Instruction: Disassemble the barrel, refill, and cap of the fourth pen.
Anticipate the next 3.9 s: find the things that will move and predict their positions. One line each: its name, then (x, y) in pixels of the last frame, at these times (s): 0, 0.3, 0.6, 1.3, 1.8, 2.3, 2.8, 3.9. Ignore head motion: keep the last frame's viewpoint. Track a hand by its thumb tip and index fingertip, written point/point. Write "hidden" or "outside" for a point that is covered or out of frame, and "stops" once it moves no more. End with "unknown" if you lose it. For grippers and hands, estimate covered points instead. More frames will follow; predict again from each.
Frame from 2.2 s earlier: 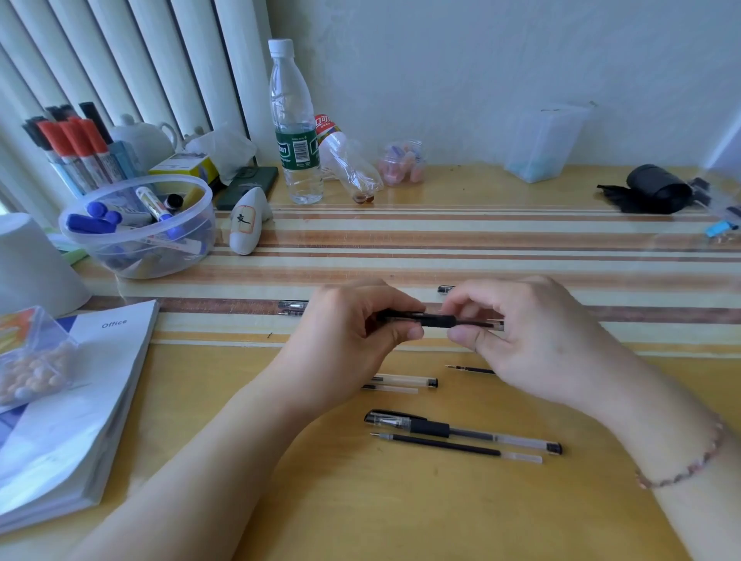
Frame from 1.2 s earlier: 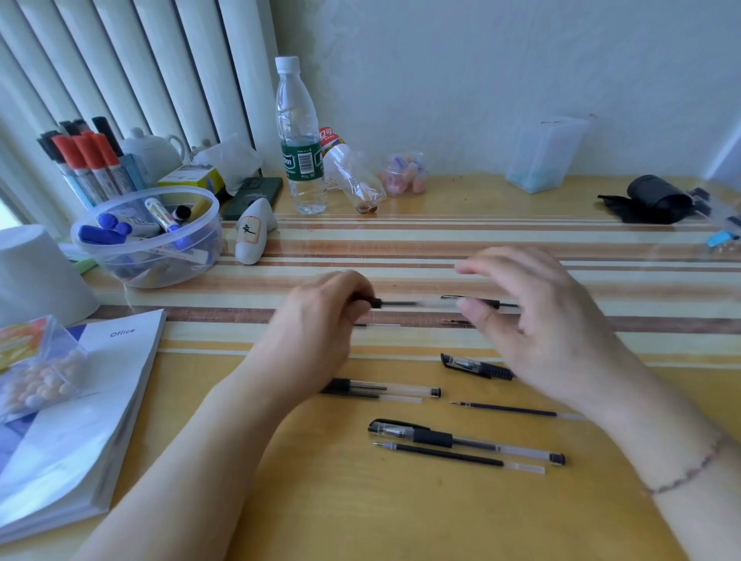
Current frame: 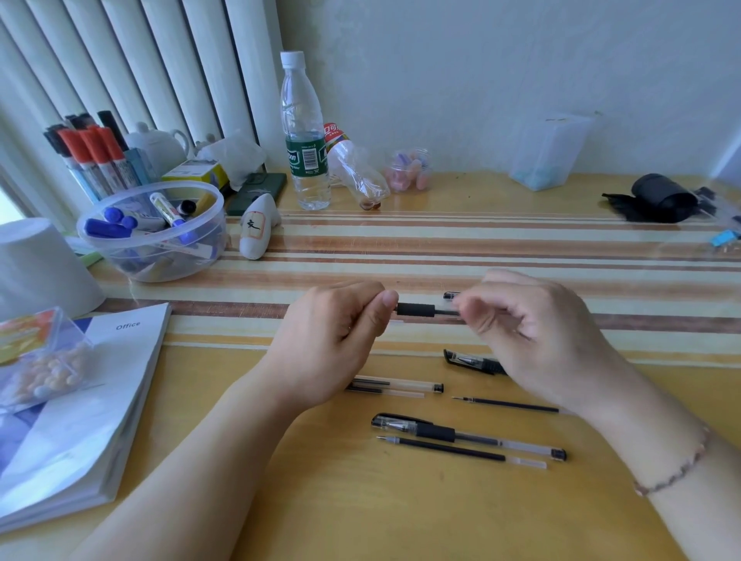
clear pen barrel with black grip: (447, 312) (451, 320) (461, 303) (554, 244) (498, 304) (482, 306) (446, 313) (486, 305)
clear pen cap with black clip: (358, 311) (351, 310) (344, 310) (313, 289) (325, 295) hidden hidden (340, 307)
thin black ink refill: hidden hidden (404, 299) (401, 275) (413, 294) (413, 311) (386, 330) (386, 330)
black ink refill with clear end: (366, 319) (366, 319) (366, 319) (366, 319) (366, 319) (349, 320) (352, 285) (385, 297)
left hand: (390, 286)/(371, 330) (396, 290)/(386, 333) (391, 283)/(385, 329) (351, 270)/(358, 291) (363, 271)/(369, 293) (341, 315)/(340, 315) (332, 280)/(339, 284) (368, 296)/(371, 303)
right hand: (459, 302)/(453, 323) (439, 338)/(456, 307) (459, 304)/(457, 303) (510, 263)/(516, 269) (459, 311)/(469, 328) (455, 313)/(466, 315) (412, 321)/(420, 314) (450, 300)/(428, 291)

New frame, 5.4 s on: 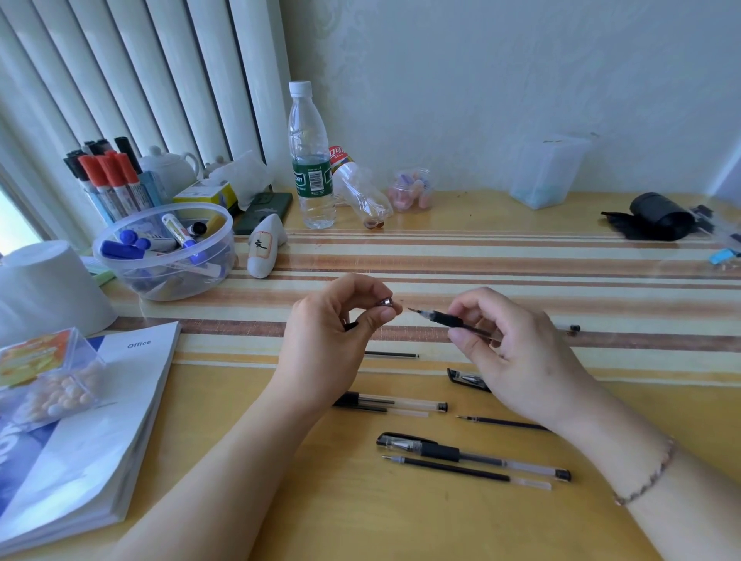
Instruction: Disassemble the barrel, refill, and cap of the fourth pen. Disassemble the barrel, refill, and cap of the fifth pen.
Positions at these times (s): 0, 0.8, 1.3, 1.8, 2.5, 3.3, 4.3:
clear pen barrel with black grip: (472, 329) (463, 336) (463, 343) (463, 343) (468, 326) (452, 342) (363, 326)
clear pen barrel with black grip: (565, 329) (565, 329) (565, 329) (565, 329) (565, 329) (565, 329) (518, 321)
clear pen cap with black clip: (350, 325) (368, 341) (366, 340) (367, 340) (385, 316) (393, 334) (323, 334)
small metal pen tip cone: (389, 303) (414, 331) (409, 331) (410, 329) (411, 317) hidden hidden
left hand: (392, 308)/(389, 302) (406, 336)/(408, 329) (408, 334)/(408, 328) (412, 334)/(411, 326) (388, 328)/(396, 308) (396, 339)/(421, 327) (366, 343)/(364, 340)
right hand: (451, 332)/(449, 321) (452, 332)/(438, 327) (438, 347)/(445, 344) (435, 346)/(445, 344) (454, 335)/(456, 318) (439, 351)/(436, 334) (515, 321)/(510, 316)

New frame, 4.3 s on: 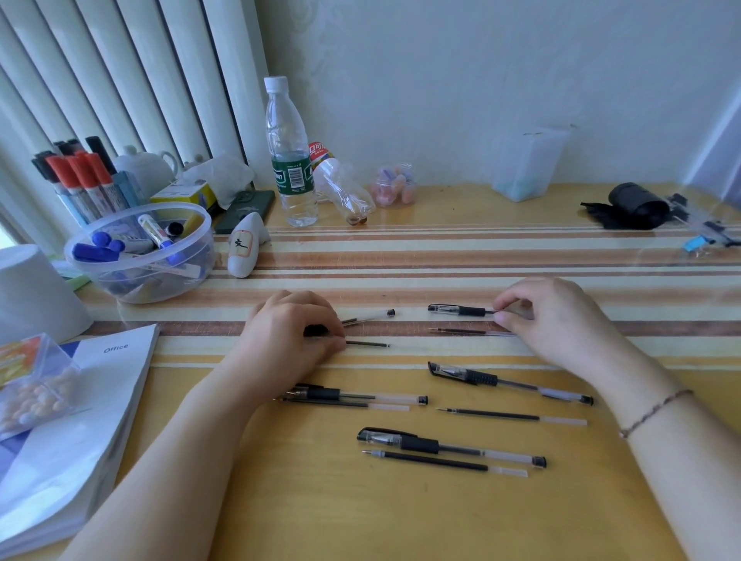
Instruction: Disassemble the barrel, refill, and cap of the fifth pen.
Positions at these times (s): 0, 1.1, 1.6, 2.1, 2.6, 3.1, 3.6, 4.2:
clear pen barrel with black grip: (496, 312) (426, 338) (422, 343) (436, 332) (443, 329) (438, 331) (513, 288) (536, 300)
clear pen cap with black clip: (301, 332) (277, 329) stops
clear pen cap with black clip: (443, 309) (403, 339) (394, 345) (365, 337) (352, 339) (330, 317) (310, 298) (329, 313)
thin black ink refill: hidden hidden hidden hidden hidden hidden (388, 293) (471, 305)
left hand: (347, 339)/(345, 337) (398, 341)/(418, 336) (407, 345)/(424, 329) (399, 329)/(382, 340) (393, 326)/(381, 366) (380, 305)/(370, 355) (342, 284)/(347, 309) (371, 299)/(371, 320)
right hand: (495, 313)/(490, 308) (416, 334)/(411, 341) (413, 338)/(414, 345) (431, 324)/(430, 342) (424, 333)/(444, 323) (419, 337)/(428, 328) (493, 294)/(501, 288) (495, 305)/(497, 307)

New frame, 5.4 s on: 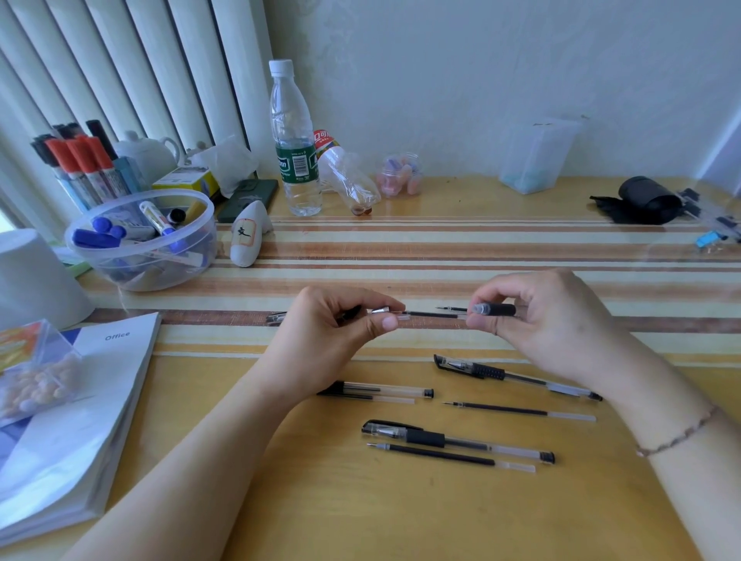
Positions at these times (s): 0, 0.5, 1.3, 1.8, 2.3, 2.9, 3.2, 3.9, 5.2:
clear pen barrel with black grip: (515, 311) (522, 251) (519, 273) (521, 278) (528, 297) (503, 326) (511, 317) (517, 308) (444, 329)
clear pen cap with black clip: (350, 313) (330, 302) (331, 302) (334, 305) (339, 320) (352, 330) hidden hidden (351, 320)
black ink refill with clear end: (445, 316) (410, 285) (413, 283) (416, 288) (418, 308) (424, 327) (432, 306) (438, 286) hidden
small metal pen tip cone: (380, 310) hidden hidden hidden hidden hidden hidden hidden (397, 320)
left hand: (407, 314)/(410, 305) (375, 293)/(382, 299) (373, 293)/(379, 305) (378, 296)/(380, 313) (382, 316)/(381, 316) (394, 336)/(392, 323) (395, 303)/(383, 264) (336, 267)/(353, 266) (408, 328)/(407, 308)
right hand: (460, 320)/(466, 319) (522, 243)/(490, 273) (493, 269)/(464, 269) (492, 273)/(467, 276) (492, 303)/(494, 281) (466, 320)/(458, 328) (477, 309)/(459, 325) (474, 293)/(469, 315) (433, 329)/(424, 326)

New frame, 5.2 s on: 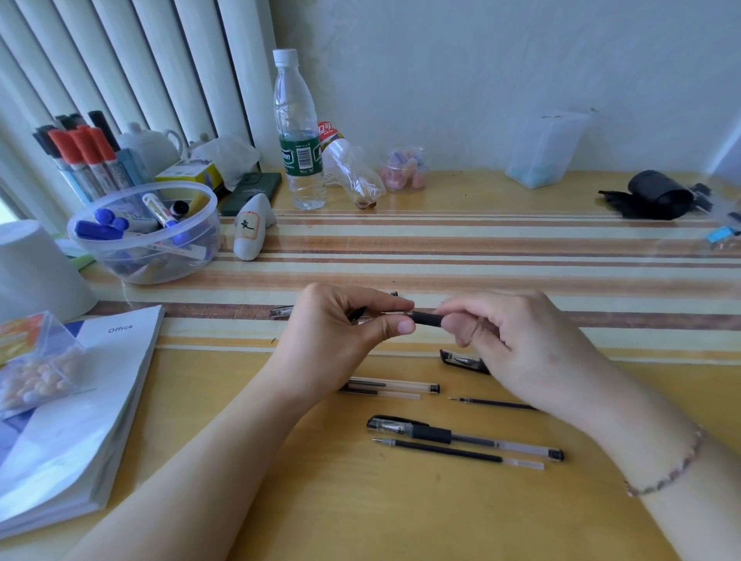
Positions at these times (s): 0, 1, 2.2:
clear pen cap with black clip: (357, 313) (371, 331) (393, 316)
left hand: (414, 322)/(414, 302) (403, 327)/(403, 331) (406, 318)/(416, 264)
right hand: (441, 323)/(431, 320) (446, 326)/(445, 333) (450, 319)/(446, 312)

